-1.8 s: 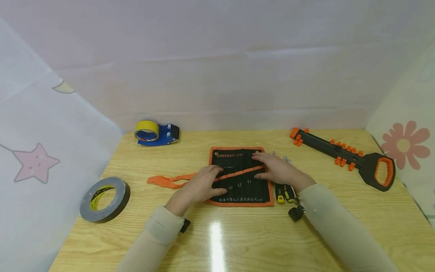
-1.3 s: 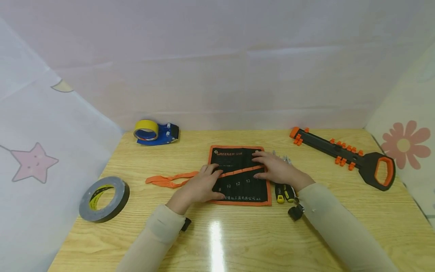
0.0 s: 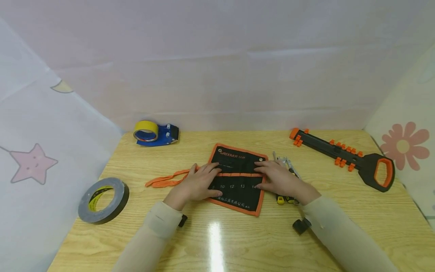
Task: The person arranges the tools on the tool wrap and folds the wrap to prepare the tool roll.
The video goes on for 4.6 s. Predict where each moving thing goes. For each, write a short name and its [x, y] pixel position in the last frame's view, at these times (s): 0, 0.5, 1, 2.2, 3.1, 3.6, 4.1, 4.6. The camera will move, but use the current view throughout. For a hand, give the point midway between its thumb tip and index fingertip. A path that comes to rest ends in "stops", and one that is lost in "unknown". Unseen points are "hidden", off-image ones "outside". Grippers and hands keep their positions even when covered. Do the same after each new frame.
left hand: [217, 181] [217, 181] [215, 187] [217, 182] [219, 182] [216, 184] [217, 193] [216, 190]
right hand: [249, 179] [250, 176] [245, 168] [248, 179] [250, 186] [245, 172] [244, 174] [245, 177]

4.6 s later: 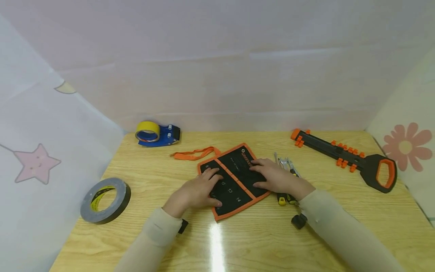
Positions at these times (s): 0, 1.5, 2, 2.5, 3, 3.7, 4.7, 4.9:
black and yellow flathead screwdriver: [281, 197] [281, 197] [281, 197] [276, 182] [276, 179] [284, 179] [281, 191] [280, 193]
right hand: [246, 178] [262, 178] [273, 186] [271, 190] [275, 188] [288, 184] [287, 190] [286, 192]

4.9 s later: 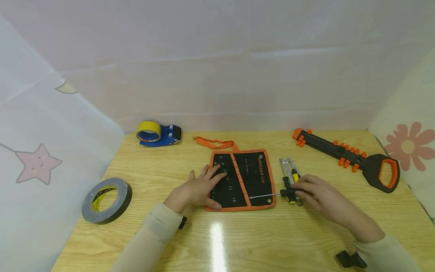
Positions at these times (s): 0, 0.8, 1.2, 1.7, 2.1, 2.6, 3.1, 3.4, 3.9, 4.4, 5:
black and yellow flathead screwdriver: [283, 193] [272, 195] [265, 196] [258, 197] stops
right hand: [288, 192] [277, 195] [268, 197] [262, 197] [257, 197] [256, 196] [250, 198] [256, 193] [281, 186] [281, 191] [283, 193]

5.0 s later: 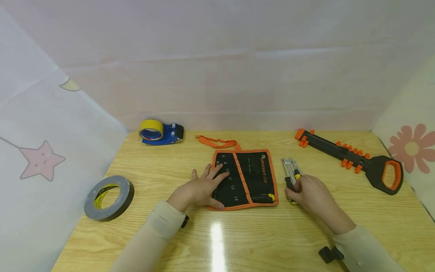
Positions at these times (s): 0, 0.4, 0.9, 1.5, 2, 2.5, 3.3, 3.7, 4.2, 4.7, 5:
black and yellow screwdriver: [290, 182] [290, 178] [289, 175] [286, 175] [282, 181] [280, 186] [276, 185] [267, 186] [261, 185] [255, 186] [254, 187]
right hand: [286, 194] [288, 189] [291, 182] [289, 181] [286, 183] [283, 187] [279, 186] [272, 186] [267, 185] [260, 186] [258, 187]

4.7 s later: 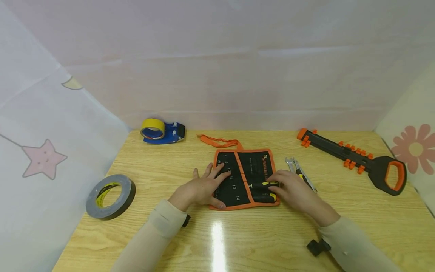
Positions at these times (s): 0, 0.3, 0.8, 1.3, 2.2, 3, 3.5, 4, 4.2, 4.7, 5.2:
silver combination wrench: [292, 168] [292, 168] [292, 168] [292, 168] [298, 182] [298, 181] [299, 176] [298, 169] [297, 168] [296, 163] [292, 164]
right hand: [262, 186] [259, 187] [261, 186] [275, 178] [285, 175] [292, 178] [291, 169] [291, 162] [291, 159] [288, 158] [281, 163]

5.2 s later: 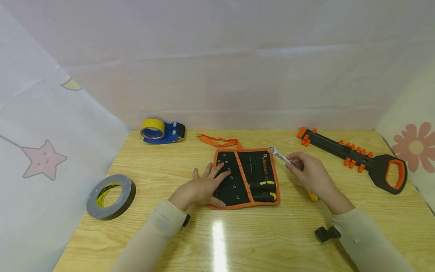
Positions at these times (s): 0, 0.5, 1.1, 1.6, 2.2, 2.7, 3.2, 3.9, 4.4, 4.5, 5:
silver combination wrench: [291, 163] [284, 168] [274, 173] [267, 175] [261, 177] [259, 176] [251, 177] [251, 177] [263, 177] stops
right hand: [281, 162] [275, 169] [265, 175] [260, 177] [256, 178] [254, 178] [247, 179] [246, 176] [268, 176] stops

